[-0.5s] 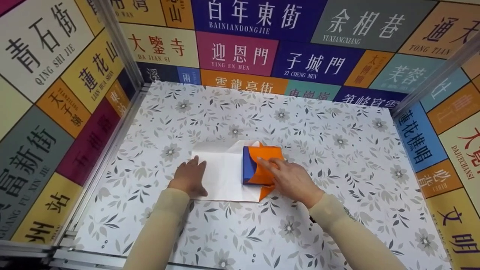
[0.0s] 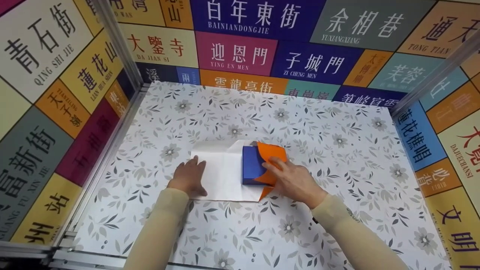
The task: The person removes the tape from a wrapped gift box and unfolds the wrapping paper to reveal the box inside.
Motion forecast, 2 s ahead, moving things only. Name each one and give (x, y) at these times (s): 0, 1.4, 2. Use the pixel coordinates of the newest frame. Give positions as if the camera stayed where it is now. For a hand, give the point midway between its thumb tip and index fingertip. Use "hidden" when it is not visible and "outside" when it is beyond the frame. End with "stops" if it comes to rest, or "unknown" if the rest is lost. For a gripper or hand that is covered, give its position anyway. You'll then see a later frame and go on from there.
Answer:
orange and white wrapping paper: (241, 173) (256, 173) (257, 174)
right hand: (273, 169) (325, 176) (317, 178)

